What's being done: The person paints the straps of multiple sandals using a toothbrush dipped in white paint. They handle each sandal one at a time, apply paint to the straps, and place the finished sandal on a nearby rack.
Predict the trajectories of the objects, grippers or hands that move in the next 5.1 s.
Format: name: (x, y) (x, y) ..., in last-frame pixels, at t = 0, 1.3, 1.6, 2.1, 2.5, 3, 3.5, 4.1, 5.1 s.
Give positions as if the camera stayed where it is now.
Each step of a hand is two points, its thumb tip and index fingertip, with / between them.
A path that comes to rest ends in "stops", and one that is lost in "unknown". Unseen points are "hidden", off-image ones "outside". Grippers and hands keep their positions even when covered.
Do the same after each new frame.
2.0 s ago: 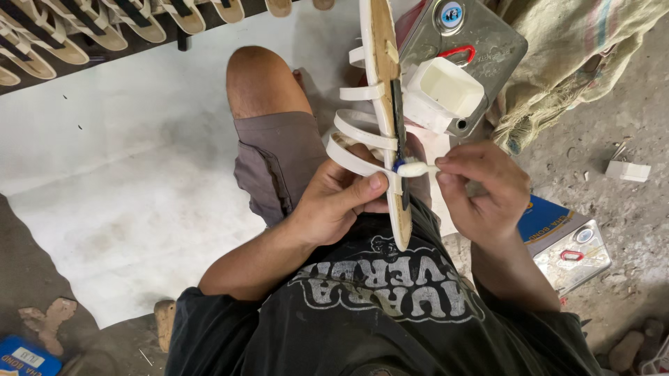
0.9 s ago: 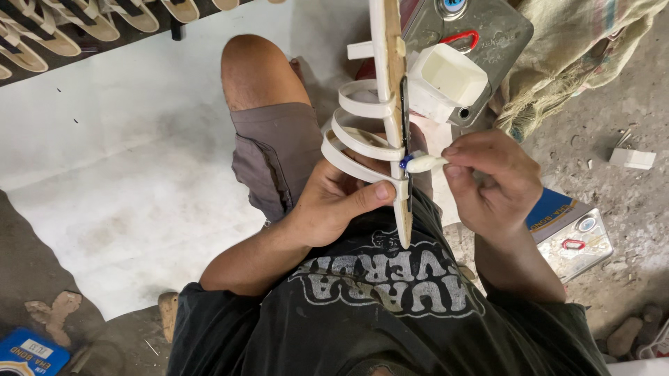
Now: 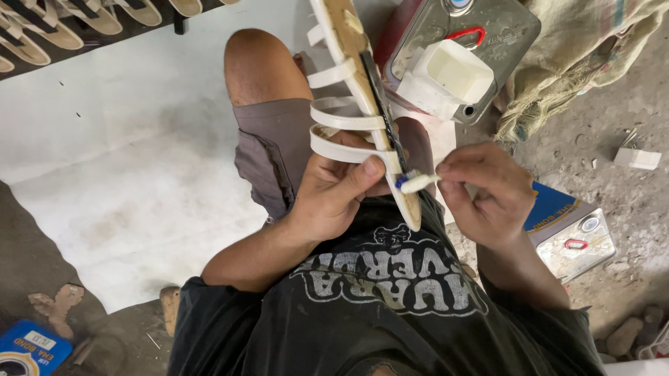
white and blue toothbrush: (435, 179) (488, 140) (492, 79) (498, 125) (424, 153) (427, 170) (452, 117) (458, 108) (454, 126)
white strappy sandal: (364, 99) (405, 103) (383, 104) (373, 93) (393, 100) (386, 101) (409, 133) (411, 153) (402, 148)
left hand: (369, 166)/(376, 161) (407, 136)/(404, 100) (397, 139)/(369, 86) (379, 140)/(364, 119) (387, 153)/(377, 152) (387, 143)/(379, 125) (401, 160)/(397, 100) (403, 160)/(405, 84) (391, 148)/(392, 73)
right hand: (440, 176)/(444, 171) (452, 135)/(469, 126) (472, 77)/(469, 67) (487, 127)/(485, 116) (428, 160)/(426, 146) (426, 175)/(428, 164) (451, 127)/(458, 112) (455, 117)/(464, 104) (462, 126)/(463, 121)

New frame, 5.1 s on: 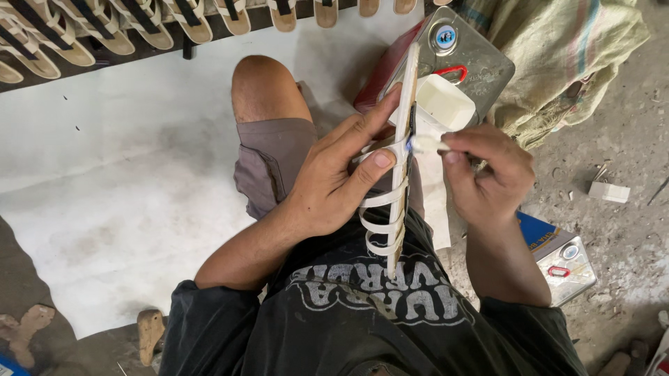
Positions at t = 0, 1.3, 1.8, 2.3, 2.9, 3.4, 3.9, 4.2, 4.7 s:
white and blue toothbrush: (443, 146) (468, 108) (483, 148) (419, 167) (418, 184) (424, 187) (429, 204) stops
white strappy sandal: (399, 159) (377, 150) (370, 144) (382, 154) (378, 151) stops
left hand: (390, 158)/(393, 94) (341, 111)/(362, 93) (347, 136)/(344, 97) (377, 172)/(362, 103) (370, 167)/(354, 98) (370, 164)/(351, 97) (371, 161)/(349, 94) (368, 163)/(350, 95) (364, 165)/(348, 99)
right hand: (451, 147)/(452, 142) (474, 115)/(471, 103) (475, 147)/(473, 142) (422, 169)/(421, 162) (423, 182)/(423, 175) (431, 187)/(431, 182) (434, 200)/(436, 197) (433, 201)/(434, 196) (430, 201)/(429, 195)

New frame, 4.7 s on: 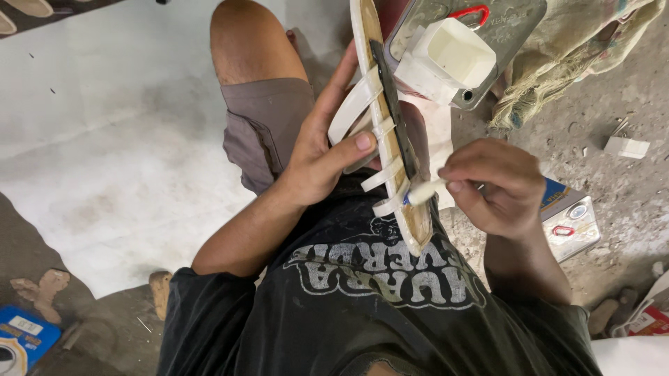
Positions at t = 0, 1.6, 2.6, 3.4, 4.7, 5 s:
white and blue toothbrush: (443, 183) (607, 51) (573, 36) outside (497, 106) (431, 139)
white strappy sandal: (385, 123) (455, 123) hidden outside hidden hidden
white strappy sandal: hidden hidden outside outside (345, 90) (380, 105)
left hand: (370, 139)/(349, 54) (396, 128)/(392, 60) unknown
right hand: (446, 177)/(446, 170) (504, 109)/(538, 94) (508, 46)/(528, 45) outside (494, 101)/(487, 89) (439, 142)/(438, 130)

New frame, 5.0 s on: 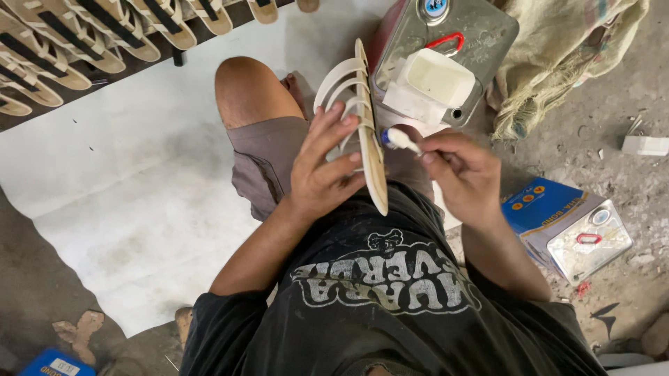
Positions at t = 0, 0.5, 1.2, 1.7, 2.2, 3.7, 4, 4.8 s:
white and blue toothbrush: (422, 153) (415, 157) (419, 172) (417, 185) (413, 171) (419, 143) (422, 160) (408, 154)
white strappy sandal: (366, 125) (367, 130) (367, 136) (366, 158) (362, 160) (332, 200) (333, 199) (354, 192)
left hand: (381, 172)/(358, 151) (382, 177)/(368, 165) (384, 180)/(366, 155) (387, 192)/(361, 134) (391, 205)/(359, 129) (333, 151)/(356, 81) (327, 137)/(355, 76) (319, 139)/(365, 106)
right hand: (430, 154)/(427, 144) (421, 160)/(421, 154) (422, 173)/(422, 165) (420, 181)/(422, 174) (417, 171)/(419, 162) (424, 140)/(429, 136) (425, 154)/(428, 146) (420, 143)/(417, 138)

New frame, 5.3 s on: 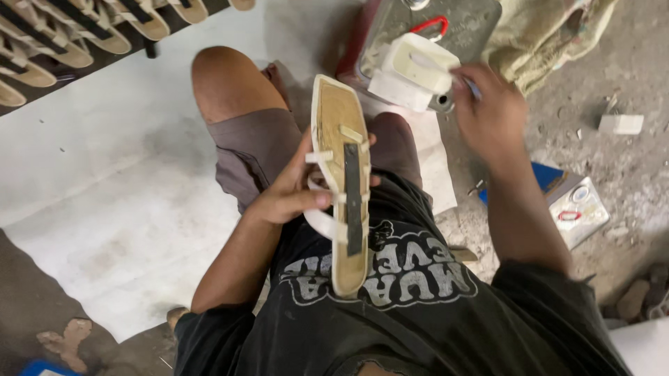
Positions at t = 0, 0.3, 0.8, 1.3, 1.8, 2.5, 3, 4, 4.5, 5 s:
white and blue toothbrush: (456, 75) (445, 66) (418, 138) (394, 153) (402, 164) (405, 164) (394, 196) (459, 110) (401, 158) (404, 179)
white strappy sandal: (343, 183) (336, 155) (350, 154) (350, 163) (341, 152) (333, 146) (310, 139) (313, 127) (337, 131) (319, 131)
left hand: (322, 199)/(334, 116) (313, 143)/(330, 110) (343, 164)/(317, 93) (347, 177)/(320, 96) (342, 168)/(298, 94) (340, 168)/(291, 95) (309, 164)/(263, 89) (339, 178)/(276, 93) (357, 206)/(309, 106) (348, 190)/(280, 97)
right hand: (456, 89)/(454, 80) (429, 71)/(424, 63) (421, 138)/(418, 128) (400, 150)/(398, 145) (408, 162)/(407, 157) (409, 162)/(410, 154) (394, 187)/(391, 179) (457, 110)/(458, 110) (409, 157)/(407, 151) (406, 178)/(408, 172)

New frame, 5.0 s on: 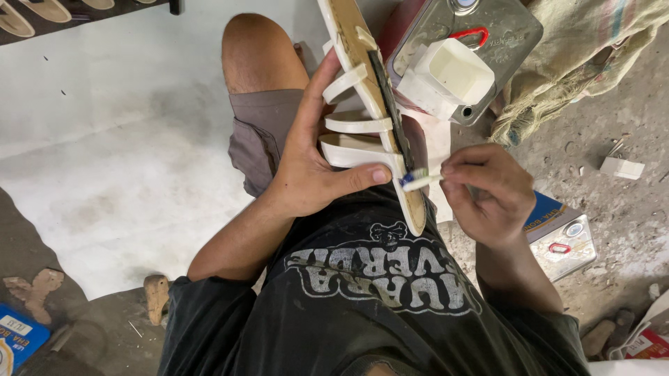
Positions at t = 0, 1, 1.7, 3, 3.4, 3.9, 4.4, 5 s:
white and blue toothbrush: (441, 176) (449, 182) (499, 152) (430, 160) (434, 172) (443, 163) (473, 106) (466, 124)
white strappy sandal: (371, 110) (378, 106) (414, 106) (398, 95) (397, 98) (411, 120) (427, 143) (418, 151)
left hand: (388, 178)/(336, 65) (395, 170)/(338, 58) (402, 154)/(387, 79) (393, 151)/(391, 157) (390, 149)/(389, 143) (406, 151)/(399, 99) (417, 164)/(426, 90) (416, 145)/(413, 60)
right hand: (443, 176)/(449, 171) (456, 181)/(460, 175) (460, 132)/(478, 133) (436, 166)/(434, 152) (435, 177)/(439, 165) (446, 167)/(450, 155) (472, 114)/(481, 99) (468, 129)/(476, 121)

